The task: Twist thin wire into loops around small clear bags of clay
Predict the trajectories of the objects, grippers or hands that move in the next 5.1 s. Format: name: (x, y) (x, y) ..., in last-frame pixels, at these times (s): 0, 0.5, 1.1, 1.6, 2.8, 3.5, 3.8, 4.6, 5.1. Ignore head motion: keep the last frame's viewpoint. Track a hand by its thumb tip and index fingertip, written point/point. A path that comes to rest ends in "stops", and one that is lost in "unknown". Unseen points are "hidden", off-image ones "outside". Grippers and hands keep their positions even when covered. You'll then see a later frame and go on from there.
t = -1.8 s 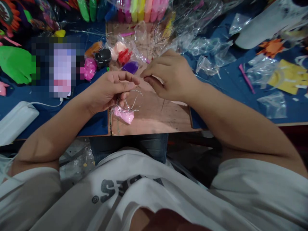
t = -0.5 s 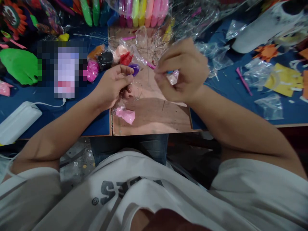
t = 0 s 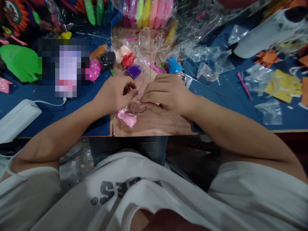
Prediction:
looped thin silver wire frame: (138, 104) (142, 105) (143, 105) (144, 105) (144, 100) (149, 97) (158, 92) (158, 110) (153, 101)
left hand: (137, 92)/(136, 91) (136, 95)/(135, 94) (137, 95)/(136, 93) (134, 100)/(134, 98) (135, 98)/(138, 95) (133, 92)/(137, 91) (137, 90)/(140, 92) (140, 110)/(140, 116) (132, 96)/(135, 95)
right hand: (139, 109)/(140, 105) (142, 106)/(141, 105) (141, 105)/(141, 103) (140, 105)/(140, 104) (154, 106)/(151, 95) (152, 83)/(157, 90) (158, 70)/(161, 84) (149, 91)/(157, 103) (147, 97)/(161, 96)

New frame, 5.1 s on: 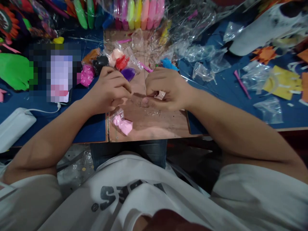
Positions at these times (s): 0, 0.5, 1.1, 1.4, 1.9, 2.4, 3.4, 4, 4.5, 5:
looped thin silver wire frame: (148, 105) (146, 99) (148, 100) (147, 103) (140, 105) (137, 105) (139, 97) (140, 114) (142, 99) (145, 105)
left hand: (127, 99)/(131, 98) (122, 90)/(125, 87) (126, 85)/(122, 93) (127, 81)/(122, 88) (128, 82)/(126, 89) (127, 75)/(125, 88) (118, 64)/(120, 76) (128, 74)/(126, 90) (121, 74)/(118, 86) (133, 85)/(123, 92)
right hand: (141, 102)/(156, 100) (139, 113)/(133, 99) (139, 107)/(146, 100) (136, 108)/(147, 103) (133, 112)/(140, 108) (133, 112)/(139, 111) (129, 92)/(135, 91) (131, 99)/(135, 107) (134, 91)/(134, 93) (135, 102)/(138, 100)

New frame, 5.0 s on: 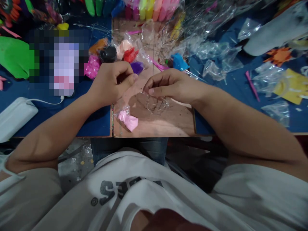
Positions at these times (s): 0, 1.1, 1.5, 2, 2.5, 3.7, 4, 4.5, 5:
looped thin silver wire frame: (153, 101) (161, 119) (155, 113) (149, 98) (136, 93) (136, 96) (135, 95) (132, 94) (133, 96)
left hand: (142, 80)/(130, 86) (140, 95)/(135, 98) (139, 96)/(133, 101) (149, 70)/(141, 69) (152, 77)/(140, 86) (154, 84)/(141, 90) (153, 81)/(142, 89) (147, 76)/(140, 86) (143, 88)/(138, 81)
right hand: (143, 97)/(145, 95) (149, 112)/(155, 111) (146, 112)/(151, 110) (139, 86)/(150, 87) (144, 77)/(153, 65) (155, 61)/(156, 80) (158, 59)/(153, 82) (151, 59)/(155, 75) unknown

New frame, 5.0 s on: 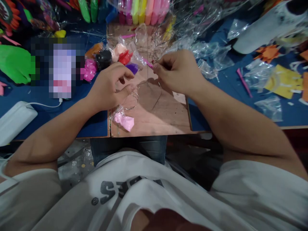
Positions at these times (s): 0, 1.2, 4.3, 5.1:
looped thin silver wire frame: (129, 97) (129, 98) (124, 89) (117, 82)
left hand: (137, 89)/(133, 82) (135, 95)/(132, 94) (133, 71)/(128, 71) (117, 57)/(120, 61)

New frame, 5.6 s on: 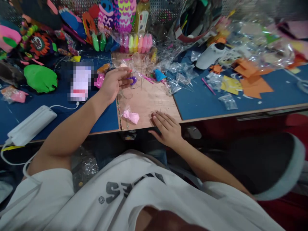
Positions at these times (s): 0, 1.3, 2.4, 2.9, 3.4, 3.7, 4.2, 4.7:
looped thin silver wire frame: (125, 89) (132, 85) (142, 83) (140, 85) (139, 86) (140, 87) (143, 87) (139, 83)
left hand: (129, 70)/(129, 73) (133, 75)/(135, 70) (134, 80)/(133, 72) (140, 90)/(137, 87) (140, 82)/(133, 83) (143, 82)/(138, 84) (145, 85)/(140, 84) (142, 86)/(141, 84)

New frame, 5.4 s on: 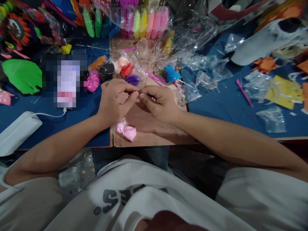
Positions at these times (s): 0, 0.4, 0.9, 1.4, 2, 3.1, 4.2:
looped thin silver wire frame: (137, 96) (135, 97) (132, 98) (136, 101) (137, 97) (136, 101) (139, 105)
left hand: (137, 93)/(136, 95) (135, 94)/(131, 96) (136, 92)/(129, 95) (136, 97)/(132, 99) (136, 98)/(134, 98) (139, 91)/(135, 96) (143, 100)/(142, 103)
right hand: (137, 96)/(139, 105) (137, 94)/(139, 103) (138, 112)/(132, 103) (139, 110)/(137, 113) (135, 102)/(138, 108) (144, 106)/(148, 108) (145, 107)/(158, 115)

